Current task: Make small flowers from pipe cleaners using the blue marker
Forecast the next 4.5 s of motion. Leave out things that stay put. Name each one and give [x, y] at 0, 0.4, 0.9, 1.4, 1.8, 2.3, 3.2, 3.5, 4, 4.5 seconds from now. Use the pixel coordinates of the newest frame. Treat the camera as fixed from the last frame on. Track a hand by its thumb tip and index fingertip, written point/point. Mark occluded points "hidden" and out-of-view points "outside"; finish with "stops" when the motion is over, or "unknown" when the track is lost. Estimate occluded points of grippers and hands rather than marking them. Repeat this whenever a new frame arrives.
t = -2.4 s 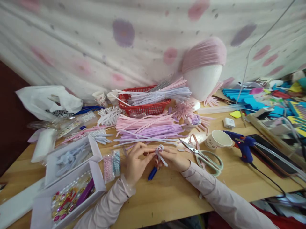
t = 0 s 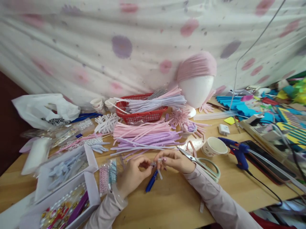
small pale blue pipe cleaner flower: [157, 166] [158, 170] [155, 163] [154, 161] [154, 162] [156, 163] [155, 168] [153, 164] [151, 161] [154, 164]
left hand: [151, 166]/[152, 167] [157, 166]/[154, 171] [154, 163]/[154, 163] [152, 161]/[153, 159] [154, 163]/[155, 161] [156, 165]/[156, 163] [151, 173]/[153, 170] [152, 160]/[151, 165] [150, 157]/[150, 166] [158, 168]/[153, 168]
right hand: [163, 157]/[156, 163] [156, 167]/[159, 166] [156, 161]/[161, 164] [155, 161]/[159, 165] [154, 165]/[159, 166] [155, 164]/[156, 163] [156, 157]/[158, 163] [157, 154]/[159, 160] [156, 157]/[155, 166] [155, 158]/[156, 167]

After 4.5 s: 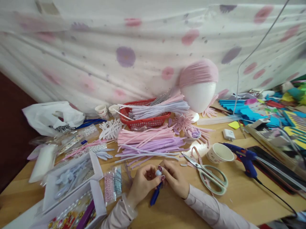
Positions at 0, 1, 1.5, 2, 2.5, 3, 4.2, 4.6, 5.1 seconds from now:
small pale blue pipe cleaner flower: [159, 172] [162, 175] [161, 175] [162, 172] [162, 175] [160, 169] [159, 167] [147, 163] [164, 166]
left hand: [164, 177]/[159, 177] [167, 178]/[160, 180] [166, 175]/[161, 180] [163, 171]/[161, 179] [167, 179]/[161, 178] [162, 170]/[159, 173] [154, 160]/[157, 172] [148, 163]/[144, 167] [165, 169]/[162, 175]
right hand: [160, 166]/[162, 175] [160, 163]/[163, 180] [161, 163]/[165, 176] [160, 161]/[166, 176] [161, 163]/[166, 177] [163, 161]/[163, 170] [164, 167]/[164, 176] [169, 161]/[172, 173] [166, 167]/[169, 176]

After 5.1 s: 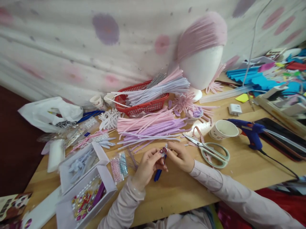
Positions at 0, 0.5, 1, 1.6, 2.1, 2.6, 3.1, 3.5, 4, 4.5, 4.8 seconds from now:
small pale blue pipe cleaner flower: [164, 149] [165, 148] [160, 156] [161, 151] [158, 159] [160, 156] [157, 154] [156, 149] [158, 150] stops
left hand: [164, 152]/[162, 157] [163, 153]/[165, 157] [161, 156]/[161, 160] [159, 151]/[161, 160] [159, 156]/[159, 160] [159, 160]/[160, 159] [159, 158]/[155, 156] [157, 152]/[155, 152] [155, 154]/[158, 154] [155, 156]/[158, 155] [155, 155]/[156, 155]
right hand: [166, 150]/[169, 157] [163, 147]/[168, 157] [164, 155]/[166, 161] [162, 152]/[164, 159] [163, 156]/[164, 161] [160, 150]/[165, 159] [161, 149]/[166, 160] [164, 146]/[166, 145] [160, 152]/[160, 155] [161, 154]/[162, 158] [163, 154]/[161, 158]

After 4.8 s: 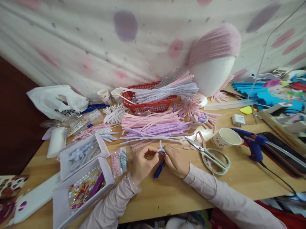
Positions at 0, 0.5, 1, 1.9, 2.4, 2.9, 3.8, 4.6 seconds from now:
small pale blue pipe cleaner flower: [161, 149] [165, 152] [166, 148] [167, 148] [167, 149] [167, 150] [164, 146] [164, 145]
blue marker: [159, 169] [158, 177] [160, 174] stops
left hand: [157, 153]/[158, 153] [162, 158]/[165, 160] [162, 154]/[163, 157] [163, 156]/[164, 162] [166, 153]/[164, 155] [164, 148]/[164, 152] [161, 146]/[159, 146] [162, 149]/[162, 151]
right hand: [165, 153]/[162, 157] [163, 146]/[167, 159] [165, 146]/[168, 158] [166, 147]/[168, 160] [167, 144]/[169, 156] [166, 144]/[168, 156] [166, 148]/[165, 154] [166, 150]/[167, 152]

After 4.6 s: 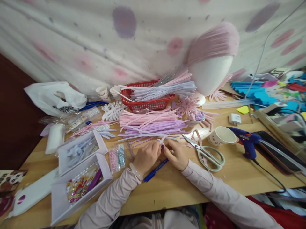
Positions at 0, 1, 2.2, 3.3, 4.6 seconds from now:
left hand: [159, 146]/[159, 148] [163, 149]/[163, 153] [158, 142]/[157, 143] [160, 146]/[159, 144] [155, 143]/[159, 143]
right hand: [163, 147]/[163, 149] [166, 141]/[167, 148] [164, 145]/[163, 142] [166, 144]/[160, 144] [164, 148]/[158, 145]

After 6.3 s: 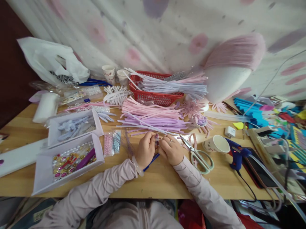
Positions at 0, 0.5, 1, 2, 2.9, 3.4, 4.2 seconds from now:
left hand: [156, 135]/[157, 141] [158, 135]/[159, 137] [157, 140]/[159, 136] [155, 143]/[161, 136] [159, 137]/[157, 140] [158, 137]/[156, 141] [157, 135]/[155, 137]
right hand: [159, 144]/[159, 150] [161, 139]/[162, 147] [160, 139]/[162, 147] [160, 139]/[159, 143] [161, 140]/[160, 143] [162, 142]/[157, 141] [161, 141]/[157, 138]

